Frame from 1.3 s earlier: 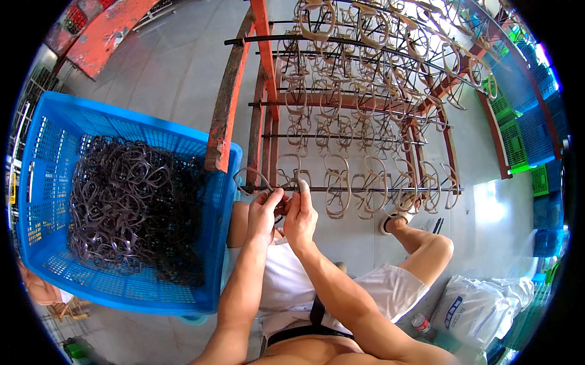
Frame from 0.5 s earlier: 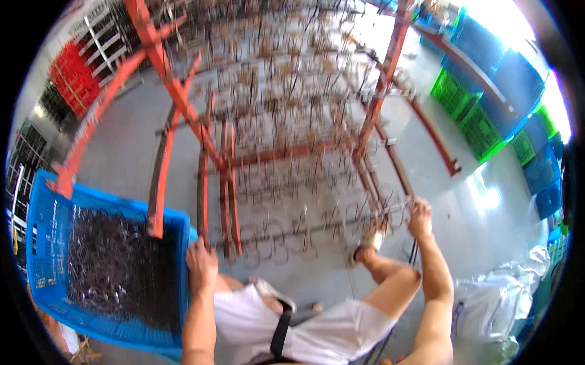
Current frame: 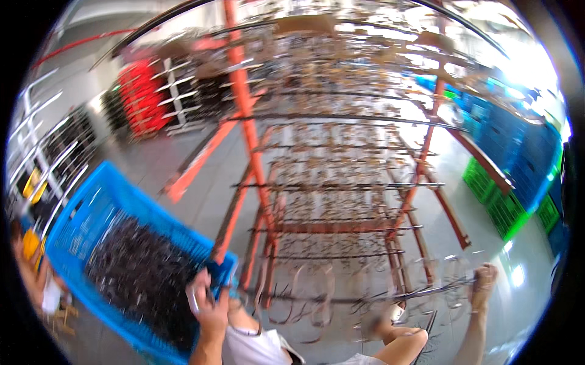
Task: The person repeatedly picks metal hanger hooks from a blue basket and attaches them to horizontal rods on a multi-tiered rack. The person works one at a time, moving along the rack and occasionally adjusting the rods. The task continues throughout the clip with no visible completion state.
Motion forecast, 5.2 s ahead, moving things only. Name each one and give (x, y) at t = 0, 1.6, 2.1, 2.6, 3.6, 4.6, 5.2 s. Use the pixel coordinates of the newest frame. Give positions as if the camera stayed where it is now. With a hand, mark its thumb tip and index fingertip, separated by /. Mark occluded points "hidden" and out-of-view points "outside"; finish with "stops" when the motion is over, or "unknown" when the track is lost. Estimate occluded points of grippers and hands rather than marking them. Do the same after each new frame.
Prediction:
black hook rod loaded with eyeglass frames: (352, 300) hidden hidden hidden (358, 143) stops
black rod with wire hooks: hidden outside (405, 363) (447, 353) (347, 286) (337, 295) (339, 292)
translucent brown eyeglass frame: (197, 294) hidden hidden hidden (256, 287) (244, 307) (278, 319)
right hand: (474, 274)/(477, 265) outside outside unknown

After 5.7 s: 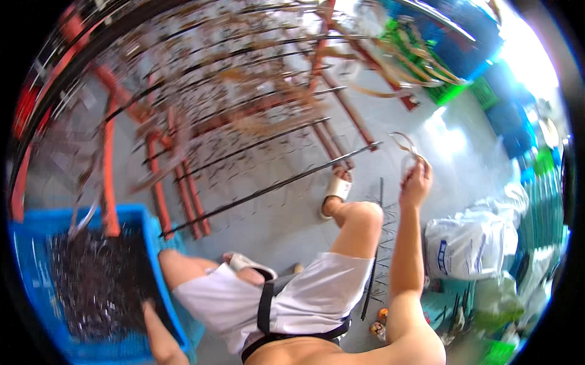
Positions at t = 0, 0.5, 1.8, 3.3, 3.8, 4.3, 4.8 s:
translucent brown eyeglass frame: (409, 155) (353, 148) (349, 150) (348, 146) (357, 149) stops
translucent brown eyeglass frame: hidden hidden hidden (139, 287) (124, 290) (225, 278) (348, 151)
translucent brown eyeglass frame: hidden hidden hidden hidden (133, 311) (203, 302) (225, 269)
translucent brown eyeglass frame: hidden hidden hidden hidden (148, 321) (208, 316) (201, 252)
left hand: (146, 288)/(143, 291) (137, 292)/(139, 289) (147, 290)/(141, 285) (148, 296)/(139, 287) (142, 315)/(128, 305) (195, 307)/(196, 296) (206, 268)/(203, 250)
right hand: (418, 160)/(414, 158) (371, 146)/(365, 146) (360, 149)/(356, 147) (366, 141)/(361, 140) (192, 268)/(189, 264) (223, 247)/(220, 264) (358, 159)/(354, 154)

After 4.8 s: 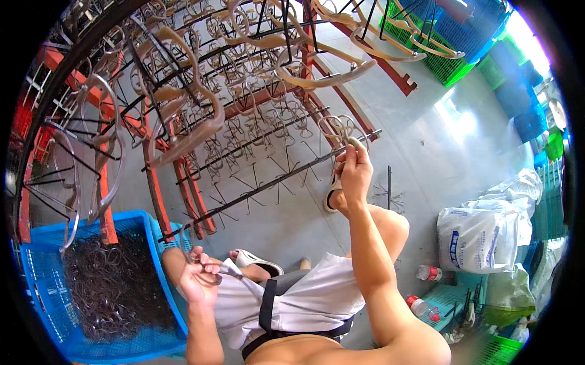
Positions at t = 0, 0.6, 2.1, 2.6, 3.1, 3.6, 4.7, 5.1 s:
translucent brown eyeglass frame: (340, 139) (320, 143) (322, 147) (321, 147) (323, 152) stops
translucent brown eyeglass frame: (219, 269) (214, 253) (222, 258) (234, 258) (258, 256) (291, 165) (286, 164) (277, 172)
translucent brown eyeglass frame: (195, 254) (201, 259) (190, 273) (197, 272) (230, 271) (216, 243) (215, 252) (217, 249)
left hand: (201, 269)/(197, 252) (208, 260)/(203, 258) (196, 291)/(197, 268) (185, 294)/(205, 274) (226, 292)/(223, 274) (207, 262)/(212, 255) (214, 268)/(216, 266) (214, 264)/(217, 259)
right hand: (351, 147)/(347, 141) (336, 147)/(329, 146) (333, 147)/(331, 142) (331, 148)/(331, 141) (275, 229)/(265, 236) (301, 164)/(298, 159) (298, 162)/(294, 159) (289, 170)/(286, 162)

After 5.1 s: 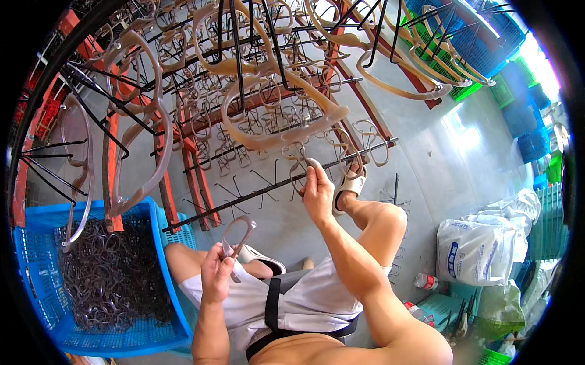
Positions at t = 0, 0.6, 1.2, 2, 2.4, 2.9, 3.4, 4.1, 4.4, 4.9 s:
translucent brown eyeglass frame: (235, 245) (247, 226) (279, 176) (261, 180) (274, 177) (269, 181) stops
translucent brown eyeglass frame: hidden hidden hidden hidden (155, 279) (136, 280) (235, 257) (215, 245) (227, 252) (243, 190)
translucent brown eyeglass frame: hidden hidden hidden hidden hidden (155, 301) (226, 284) (229, 277) (238, 279) (244, 276)
left hand: (229, 259)/(230, 254) (250, 240)/(250, 236) (152, 265)/(143, 265) (156, 281)/(154, 284) (153, 283)/(155, 283) (148, 283)/(143, 276) (222, 280)/(224, 278) (224, 261)/(223, 251) (231, 267)/(229, 257) (246, 286)/(250, 274)
right hand: (311, 168)/(308, 160) (283, 222)/(285, 203) (291, 181)/(292, 174) (271, 181)/(272, 174) (284, 175)/(284, 169) (203, 257)/(199, 230) (234, 248)/(233, 239) (235, 263)/(229, 237) (243, 259)/(242, 252) (253, 190)/(247, 191)

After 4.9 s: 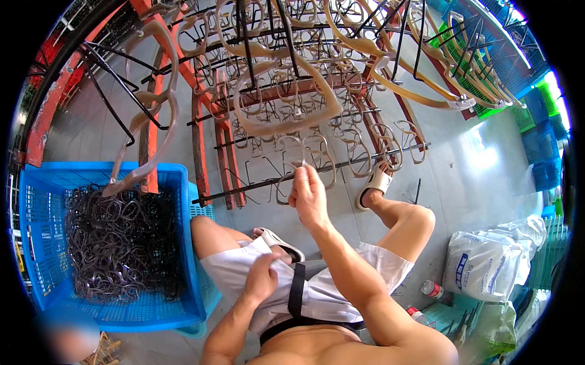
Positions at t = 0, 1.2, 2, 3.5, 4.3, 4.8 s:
translucent brown eyeglass frame: (291, 169) (280, 171) (276, 175) (286, 173) (284, 172) (278, 176)
translucent brown eyeglass frame: (271, 258) (239, 267) (238, 257) (258, 250) stops
left hand: (272, 270)/(278, 257) (238, 278)/(230, 264) (234, 264)/(225, 254) (249, 257)/(246, 248) stops
right hand: (301, 170)/(294, 171) (290, 171)/(291, 163) (283, 174)/(287, 163) (304, 169)/(296, 178) (299, 170)/(290, 169) (285, 173)/(283, 165)

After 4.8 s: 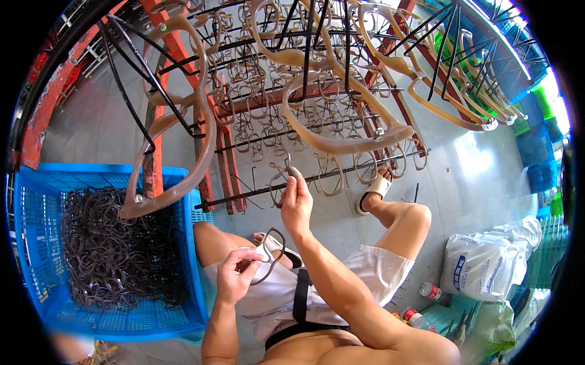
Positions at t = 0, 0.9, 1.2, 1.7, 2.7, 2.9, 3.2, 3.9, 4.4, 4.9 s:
translucent brown eyeglass frame: (266, 256) (259, 253) (248, 231) (335, 184) (261, 190) (256, 189) (255, 185) (248, 191) (254, 188) (251, 186)
translucent brown eyeglass frame: hidden hidden hidden hidden hidden hidden hidden (163, 249) (179, 241) (179, 239)
left hand: (258, 263)/(254, 254) (249, 260)/(245, 252) (241, 248)/(231, 241) (278, 182)/(280, 183) (175, 253)/(164, 252) (180, 257)/(169, 254) (175, 257)/(167, 254) (173, 255)/(165, 247) (178, 248)/(176, 242) (179, 247)/(177, 242)
right hand: (291, 177)/(288, 170) (295, 191)/(304, 174) (267, 243)/(265, 222) (350, 193)/(345, 184) (263, 187)/(263, 177) (260, 188)/(261, 178) (261, 188)/(264, 176) (253, 190)/(256, 178) (257, 188)/(261, 177) (254, 187)/(260, 175)

